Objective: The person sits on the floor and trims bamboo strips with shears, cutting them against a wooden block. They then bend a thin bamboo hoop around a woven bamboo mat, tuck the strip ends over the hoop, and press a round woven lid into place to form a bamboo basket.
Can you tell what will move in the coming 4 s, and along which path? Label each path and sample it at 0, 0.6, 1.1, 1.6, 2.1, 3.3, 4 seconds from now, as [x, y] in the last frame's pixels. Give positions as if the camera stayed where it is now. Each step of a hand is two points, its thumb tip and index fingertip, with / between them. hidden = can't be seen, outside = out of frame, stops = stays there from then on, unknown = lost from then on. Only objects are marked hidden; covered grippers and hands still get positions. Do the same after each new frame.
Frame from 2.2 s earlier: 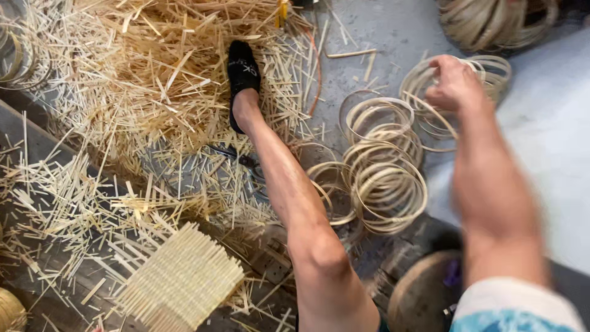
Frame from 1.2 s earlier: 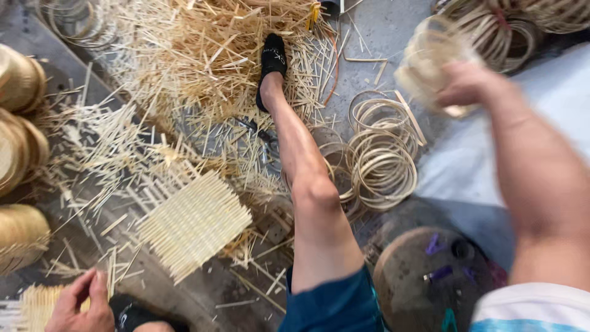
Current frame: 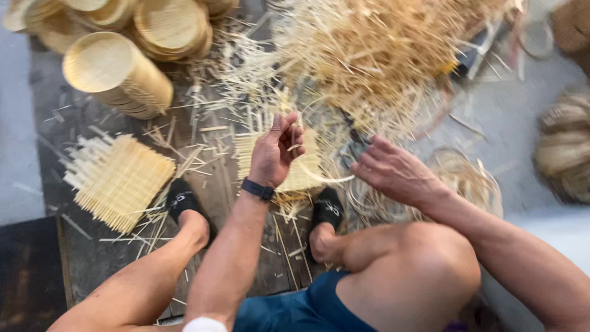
thin bamboo hoop: [324, 166] [290, 154] [298, 170] [271, 130] [283, 166] [279, 164] [285, 165]
left hand: [276, 121]/[294, 122] [281, 126]/[285, 131] [250, 99]/[266, 137] [217, 118]/[238, 122] [250, 127]/[250, 142] [253, 162]/[250, 160] [258, 164]/[254, 162]
right hand: [369, 173]/[354, 165] [304, 118]/[289, 112] [270, 130]/[272, 124] [317, 108]/[304, 124] [310, 124]/[306, 144] [304, 157]/[309, 152] [309, 157]/[313, 153]

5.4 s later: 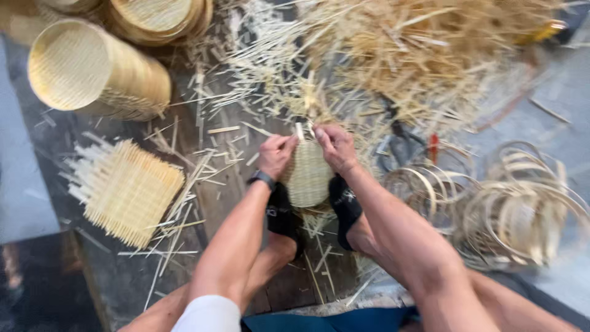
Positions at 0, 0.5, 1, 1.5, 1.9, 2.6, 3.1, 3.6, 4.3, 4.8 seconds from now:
woven bamboo mat: [309, 171] [298, 144] [294, 170] [300, 165] [302, 162] [300, 159] [308, 160] stops
round wooden mold block: hidden [288, 148] [290, 172] [297, 167] [303, 164] [299, 160] [307, 162] stops
metal shears: [398, 129] [398, 129] [398, 129] [397, 133] [402, 167] [362, 167] [361, 155] [350, 148] [355, 145] [346, 144]
small bunch of bamboo hoops: [417, 191] [420, 195] [483, 145] stops
left hand: [299, 140]/[294, 139] [294, 172]/[293, 157] [296, 200]/[294, 189] [309, 174]/[286, 147] [303, 180]/[312, 145] [317, 176]/[300, 145] [324, 179]/[315, 149] [313, 186]/[322, 157] [318, 179]/[307, 143] [309, 185]/[319, 152]
right hand: [317, 131]/[314, 130] [386, 220]/[386, 207] [462, 148]/[475, 156] [390, 164]/[408, 146] [381, 199]/[383, 199] [352, 187]/[369, 186] [364, 165]/[379, 156] [356, 164]/[374, 149] [358, 155]/[377, 141] [360, 155]/[373, 144]

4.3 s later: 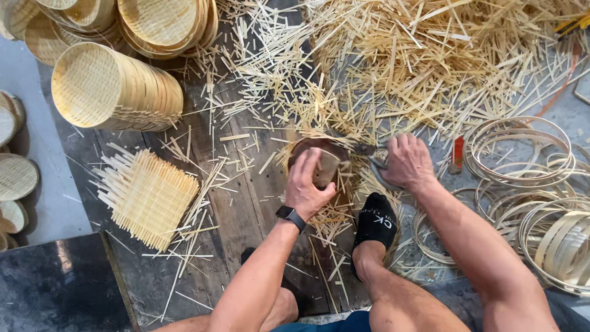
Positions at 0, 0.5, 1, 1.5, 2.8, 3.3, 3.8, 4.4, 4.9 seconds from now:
woven bamboo mat: [320, 166] [321, 168] [318, 167] [315, 168] [316, 174] [318, 177] [322, 180] [328, 172] [321, 165]
round wooden mold block: [320, 167] [322, 169] [319, 169] [315, 169] [316, 175] [318, 180] [320, 181] [326, 170] [324, 165]
metal shears: [369, 151] [360, 149] [363, 150] [361, 150] [363, 153] [404, 134] stops
left hand: [331, 185]/[319, 149] [321, 191]/[331, 158] [331, 187]/[319, 154] [327, 183]/[302, 149] [316, 193]/[323, 155] [312, 148]/[309, 148] [298, 145]/[294, 146] [302, 170]/[305, 168] [307, 180]/[306, 176]
right hand: [375, 158]/[396, 144] [377, 158]/[391, 146] [381, 153]/[394, 147] [385, 153]/[394, 146] [380, 156]/[388, 157] [358, 169]/[365, 159] [347, 175]/[350, 172] [358, 176]/[352, 179] [361, 171]/[355, 176]

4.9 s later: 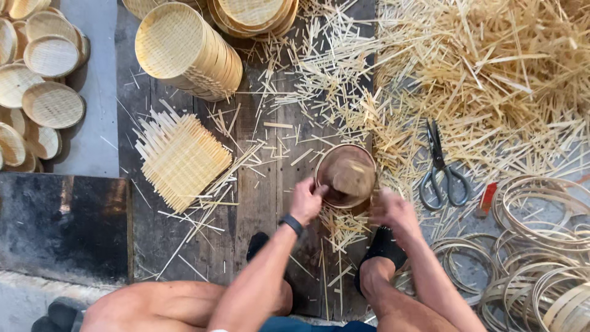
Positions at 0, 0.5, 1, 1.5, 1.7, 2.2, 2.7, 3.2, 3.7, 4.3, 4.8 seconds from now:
woven bamboo mat: [346, 175] [356, 177] [329, 157] [325, 140] [226, 39] [171, 36] [169, 42] stops
round wooden mold block: [348, 176] [366, 196] [387, 223] [379, 226] [385, 220] [386, 217] [348, 181] [337, 177] [337, 177] [337, 177] hidden
woven bamboo mat: [184, 160] [184, 160] [184, 160] [184, 160] [184, 160] [184, 160] [184, 160] [186, 154] [172, 148] [175, 145] [330, 185]
left hand: [328, 185]/[329, 182] [339, 178]/[337, 160] [302, 139]/[295, 133] [308, 175]/[319, 164] [229, 93]/[235, 83] [185, 77]/[188, 71] [333, 172]/[335, 167] [217, 183]/[192, 152] [180, 166]/[179, 160] [194, 154]/[190, 155] [337, 229]/[343, 217]
right hand: [384, 191]/[375, 194] [379, 194]/[366, 192] [412, 232]/[391, 218] [402, 231]/[383, 226] [414, 227]/[391, 220] [418, 222]/[395, 213] [397, 175]/[372, 170] [389, 190]/[380, 195] [393, 188]/[382, 192] [400, 185]/[384, 187] [363, 185]/[364, 176]

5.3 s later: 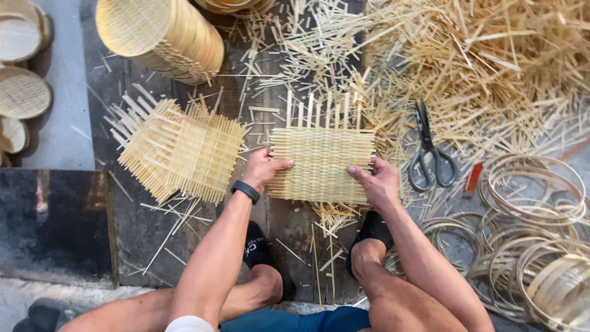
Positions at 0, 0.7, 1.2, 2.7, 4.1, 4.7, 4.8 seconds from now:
small bunch of bamboo hoops: [535, 189] [526, 189] [518, 188] [532, 197] stops
thin bamboo hoop: hidden hidden hidden [346, 217] [321, 169] [326, 158] [326, 158]
left hand: [289, 162]/[285, 153] [211, 142]/[190, 142] [264, 142]/[254, 126] [301, 133]/[309, 175] [279, 130]/[288, 147] [294, 151]/[292, 146] [294, 150]/[291, 147]
right hand: [349, 169]/[354, 161] [482, 202]/[496, 195] [493, 204]/[497, 202] [330, 170]/[335, 161] [366, 151]/[359, 152] [358, 157]/[363, 150] [357, 156]/[363, 149]

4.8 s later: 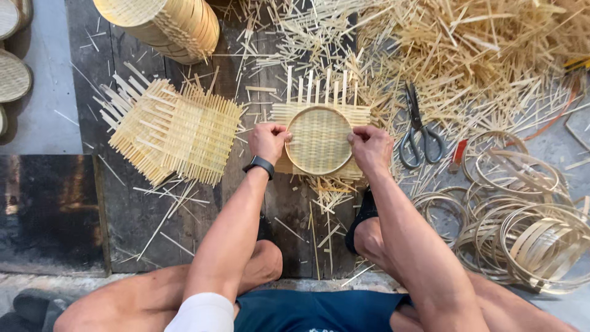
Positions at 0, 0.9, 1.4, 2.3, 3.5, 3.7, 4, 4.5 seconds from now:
metal shears: [417, 126] [417, 126] [417, 126] [417, 126] [411, 127] [408, 133] [412, 154] [364, 163]
left hand: [289, 133]/[285, 130] [289, 128]/[285, 127] [291, 129]/[288, 127] [323, 111]/[323, 110] [327, 149]/[310, 123] [338, 151]/[321, 114] [342, 164]/[345, 124] [342, 164]/[327, 129]
right hand: [351, 137]/[356, 130] [350, 137]/[355, 131] [350, 136]/[355, 131] [328, 138]/[327, 121] [405, 152]/[423, 135] [402, 157]/[419, 143] [401, 173]/[406, 171] [355, 174]/[359, 186]

